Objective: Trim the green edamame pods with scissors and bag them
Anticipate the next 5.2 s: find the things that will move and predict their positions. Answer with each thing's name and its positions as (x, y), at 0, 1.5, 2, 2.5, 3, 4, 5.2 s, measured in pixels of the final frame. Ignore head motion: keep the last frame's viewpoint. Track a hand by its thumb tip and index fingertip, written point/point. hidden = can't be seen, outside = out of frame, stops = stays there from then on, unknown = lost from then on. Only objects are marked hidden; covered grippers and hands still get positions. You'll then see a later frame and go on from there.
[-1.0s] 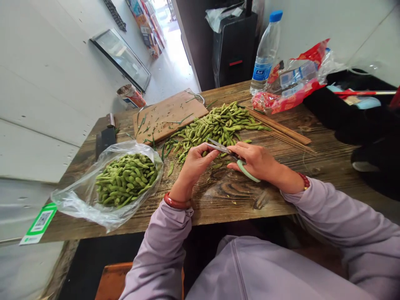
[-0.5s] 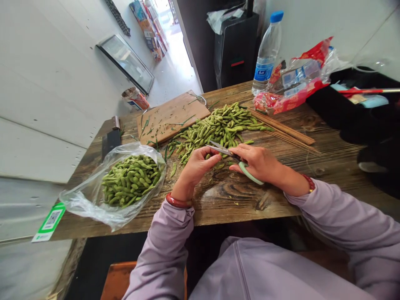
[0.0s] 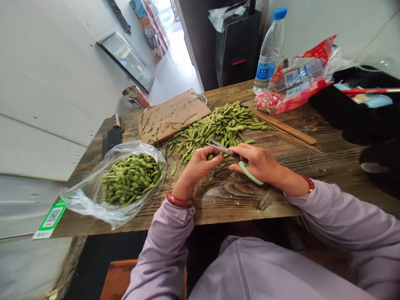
green edamame pod: (213, 154) (205, 148) (209, 151) (210, 152) (204, 147) (209, 153) hidden
left hand: (224, 158)/(225, 158) (213, 145)/(208, 149) (224, 154)/(217, 153) (222, 153)/(216, 152) (211, 146)/(210, 142) (221, 149)/(218, 154) (190, 149)/(190, 151)

